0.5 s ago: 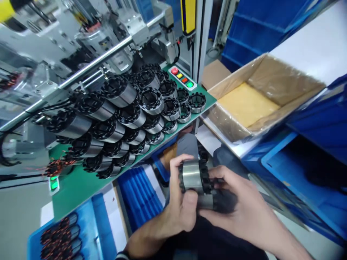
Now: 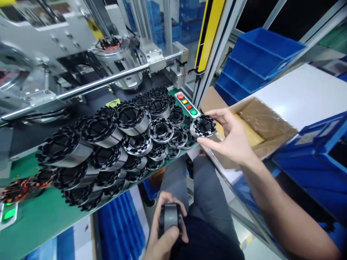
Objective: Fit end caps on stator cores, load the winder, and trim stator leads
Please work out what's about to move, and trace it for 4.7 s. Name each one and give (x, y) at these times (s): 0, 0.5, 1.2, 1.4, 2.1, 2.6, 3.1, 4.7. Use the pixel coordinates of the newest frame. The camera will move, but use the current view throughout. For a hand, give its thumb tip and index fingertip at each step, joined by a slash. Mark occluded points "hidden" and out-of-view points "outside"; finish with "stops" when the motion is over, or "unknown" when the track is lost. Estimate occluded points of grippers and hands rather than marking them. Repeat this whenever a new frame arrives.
steel stator core with black end caps: (203, 128) (194, 128) (194, 128) (194, 128) (194, 128) (194, 128) (194, 128) hidden
steel stator core with black end caps: (170, 219) (188, 200) (190, 115) (180, 117) (185, 118) (185, 118) (185, 118) hidden
left hand: (174, 228)/(171, 204) (192, 200)/(188, 180) outside/(170, 222) outside/(162, 249) (42, 200)/(50, 204) (40, 204)/(46, 203) (41, 202)/(48, 203) (66, 199)/(63, 208)
right hand: (197, 140)/(205, 116) (195, 140)/(197, 109) (180, 131)/(183, 101) (174, 135)/(176, 108) (194, 190)/(196, 183) (187, 178)/(188, 172) (191, 177)/(193, 171) (214, 232)/(213, 228)

